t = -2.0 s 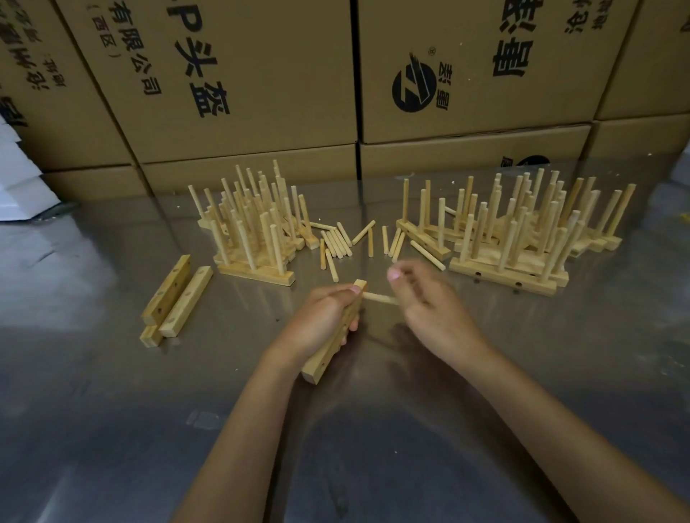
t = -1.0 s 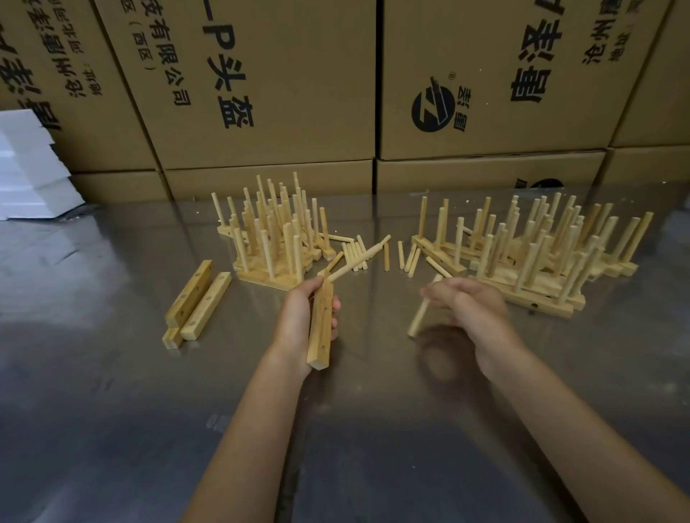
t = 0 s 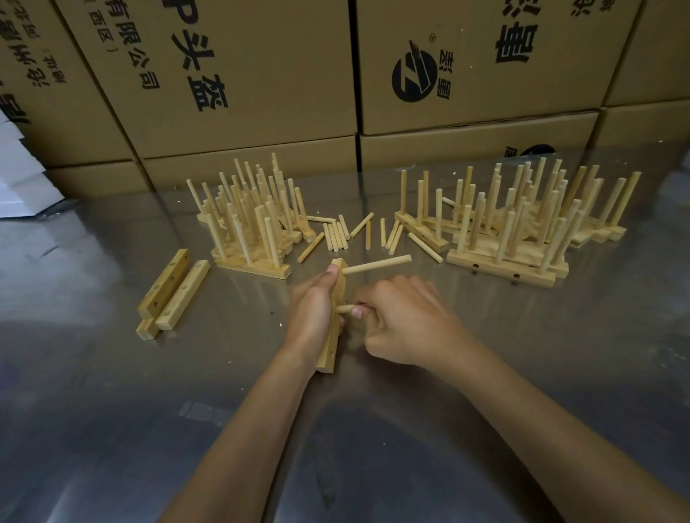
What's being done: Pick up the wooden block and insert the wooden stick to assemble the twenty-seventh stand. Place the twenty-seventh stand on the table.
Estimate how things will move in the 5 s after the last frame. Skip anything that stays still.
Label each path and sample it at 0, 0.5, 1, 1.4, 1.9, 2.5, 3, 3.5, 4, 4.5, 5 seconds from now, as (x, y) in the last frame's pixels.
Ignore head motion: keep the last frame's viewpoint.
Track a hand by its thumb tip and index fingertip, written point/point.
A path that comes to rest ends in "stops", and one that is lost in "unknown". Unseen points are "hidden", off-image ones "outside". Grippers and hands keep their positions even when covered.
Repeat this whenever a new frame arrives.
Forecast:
wooden block with holes: (333, 317) (330, 310) (318, 304) (314, 302) (316, 303) (315, 303) (319, 291) (343, 290) (300, 309) (239, 271) (237, 257)
wooden stick: (376, 264) (369, 258) (337, 242) (328, 237) (339, 243) (342, 245) (324, 227) (300, 254) (242, 258) (200, 241) (200, 232)
wooden stick: (349, 310) (362, 300) (351, 279) (343, 271) (351, 280) (351, 283) (353, 263) (344, 251) (290, 272) (232, 242) (229, 228)
wooden stick: (425, 247) (425, 247) (417, 247) (386, 295) (330, 335) (322, 338) (376, 299) (388, 256) (330, 282) (264, 246) (259, 232)
left hand: (333, 263)/(344, 273) (325, 259)/(335, 264) (298, 253)/(310, 257) (295, 255)/(308, 263) (300, 255)/(317, 262) (301, 256)/(320, 264) (285, 255)/(298, 251) (292, 274)/(299, 260) (274, 290)/(250, 266) (257, 282)/(218, 264) (250, 276)/(232, 255)
right hand: (356, 308)/(368, 326) (348, 300)/(345, 291) (408, 267)/(416, 263) (390, 298)/(382, 297) (338, 342)/(331, 342) (322, 337)/(326, 340) (346, 308)/(367, 272) (378, 293)/(382, 290) (331, 318)/(333, 309) (268, 275)/(272, 269) (263, 260)/(268, 246)

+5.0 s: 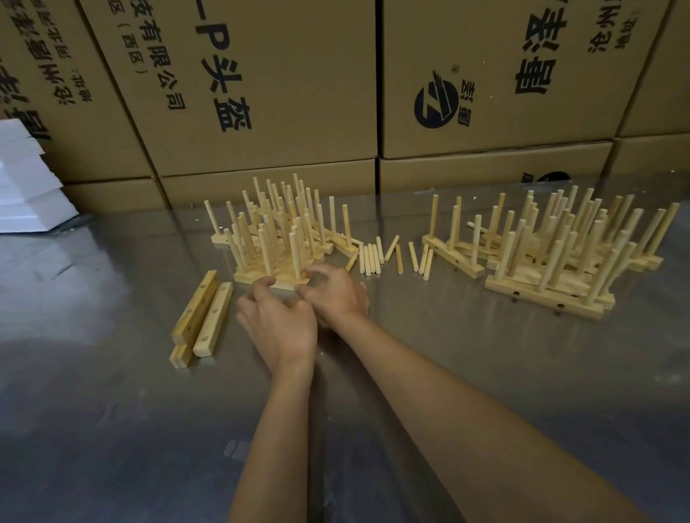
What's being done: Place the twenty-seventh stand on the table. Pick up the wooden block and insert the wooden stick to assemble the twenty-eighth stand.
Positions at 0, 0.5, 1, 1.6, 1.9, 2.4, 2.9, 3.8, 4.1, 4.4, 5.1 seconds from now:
wooden block with holes: (213, 319) (217, 317) (299, 325) (333, 335) (361, 341) (368, 357) (373, 361) (377, 359) (369, 345) (368, 346) (378, 351)
wooden stick: (428, 264) (428, 264) (430, 265) (418, 300) (404, 300) (407, 311) (407, 319) (412, 317) (430, 354) (430, 354) (437, 302)
left hand: (288, 301)/(268, 279) (270, 317)/(238, 307) (312, 307)/(298, 307) (351, 283)/(347, 302) (371, 277)/(385, 333) (385, 291)/(408, 313) (386, 295)/(421, 319) (390, 296)/(403, 325) (367, 285)/(388, 321) (365, 285)/(388, 320) (387, 288)/(404, 329)
right hand: (297, 284)/(300, 269) (342, 296)/(330, 291) (433, 288)/(432, 258) (428, 297)/(422, 298) (412, 308)/(398, 301) (428, 327)/(413, 323) (424, 325)/(412, 327) (419, 313)/(408, 323) (421, 310)/(414, 310) (440, 303)/(416, 295) (434, 303)/(440, 299)

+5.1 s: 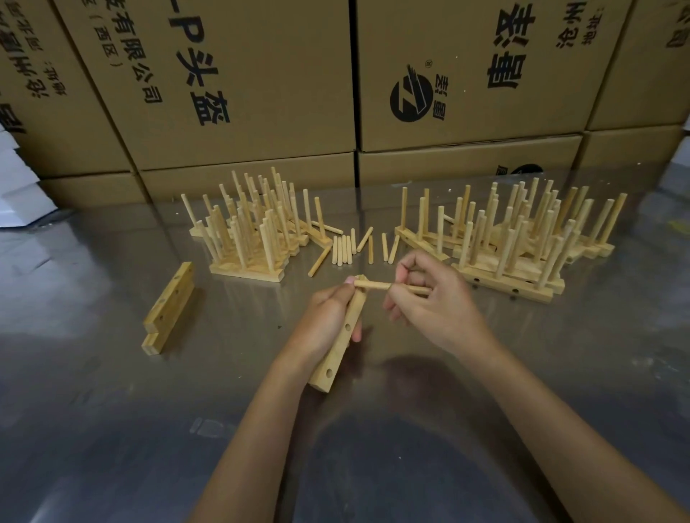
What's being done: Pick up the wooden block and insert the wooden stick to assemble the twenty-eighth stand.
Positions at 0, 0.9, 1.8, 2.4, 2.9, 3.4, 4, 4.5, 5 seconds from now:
wooden block with holes: (340, 334) (342, 344) (332, 322) (324, 321) (331, 326) (335, 331) (326, 323) (331, 329) (337, 331)
wooden stick: (391, 287) (387, 303) (355, 261) (348, 257) (371, 269) (379, 280) (358, 258) (373, 273) (383, 286)
wooden stick: (394, 249) (394, 249) (370, 284) (347, 317) (350, 317) (354, 324) (378, 298) (354, 321) (362, 325)
wooden stick: (385, 247) (385, 247) (385, 259) (361, 264) stops
left hand: (350, 276)/(365, 314) (349, 282)/(366, 306) (313, 268)/(336, 284) (312, 269)/(334, 286) (332, 270)/(354, 286) (336, 275)/(355, 294) (322, 270)/(348, 285) (332, 274)/(350, 299) (341, 277)/(355, 302)
right hand: (390, 288)/(394, 285) (381, 303)/(383, 306) (390, 277)/(395, 266) (369, 328)/(339, 314) (358, 319)/(342, 305) (357, 316)/(349, 329) (365, 297)/(378, 297) (365, 322)/(352, 328) (372, 323)/(363, 332)

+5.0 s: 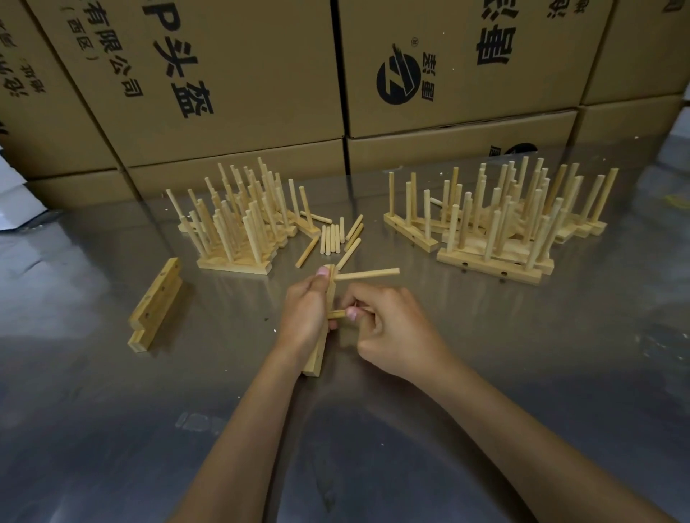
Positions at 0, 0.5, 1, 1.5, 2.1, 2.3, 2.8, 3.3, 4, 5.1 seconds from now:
wooden block with holes: (323, 321) (285, 305) (285, 306) (312, 309) (329, 324) (330, 323) (295, 305) stops
wooden stick: (368, 274) (252, 234) (249, 238) (339, 243) (372, 269) (371, 270) (296, 238) stops
wooden stick: (344, 314) (290, 238) (289, 240) (276, 265) stops
wooden stick: (348, 254) (342, 280) (358, 264) (345, 303) (347, 317) (348, 316) (313, 267) stops
wooden stick: hidden hidden hidden (340, 229) (340, 229) (340, 229) (340, 229) (337, 228) (341, 251) (321, 312)
left hand: (325, 267)/(341, 291) (252, 258)/(285, 274) (248, 263)/(281, 277) (300, 256)/(327, 267) (327, 266)/(344, 293) (328, 267)/(347, 293) (270, 263)/(294, 264) (273, 259)/(300, 260) stops
right hand: (355, 311)/(346, 321) (336, 302)/(334, 263) (351, 265)/(354, 268) (345, 306)/(328, 305) (357, 317)/(342, 326) (357, 317)/(344, 324) (389, 278)/(379, 249) (333, 249)/(337, 248) (340, 279)/(341, 280) (340, 304)/(326, 303)

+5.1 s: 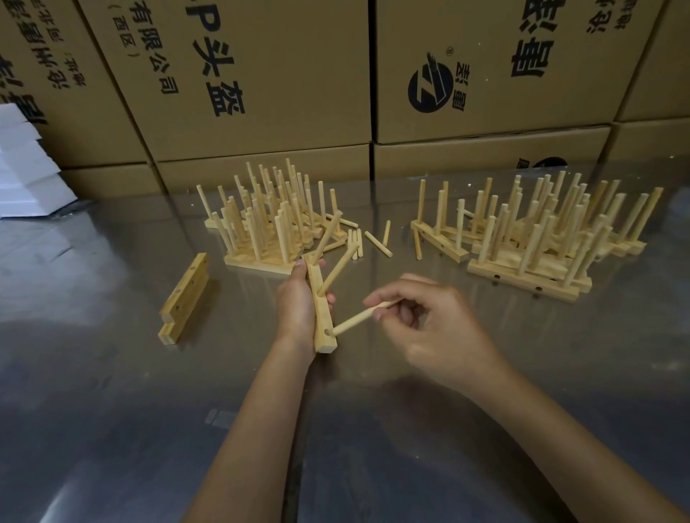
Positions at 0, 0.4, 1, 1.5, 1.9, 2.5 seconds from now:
wooden block with holes: (319, 305) (324, 305) (325, 307) (324, 306) (319, 300) (303, 300)
wooden stick: (327, 236) (344, 242) (351, 247) (349, 247) (325, 237) (257, 267)
wooden stick: (337, 269) (353, 277) (360, 283) (360, 282) (345, 267) (292, 270)
wooden stick: (361, 317) (352, 328) (361, 330) (369, 326) (369, 299) (329, 273)
left hand: (301, 262)/(331, 263) (306, 259)/(332, 263) (310, 259)/(326, 262) (304, 259)/(316, 263) (287, 264)/(302, 260) (239, 301)/(217, 285)
right hand: (377, 310)/(363, 308) (367, 317)/(356, 316) (366, 319)/(358, 328) (370, 316)/(364, 322) (342, 329)/(345, 338) (336, 305)/(332, 305)

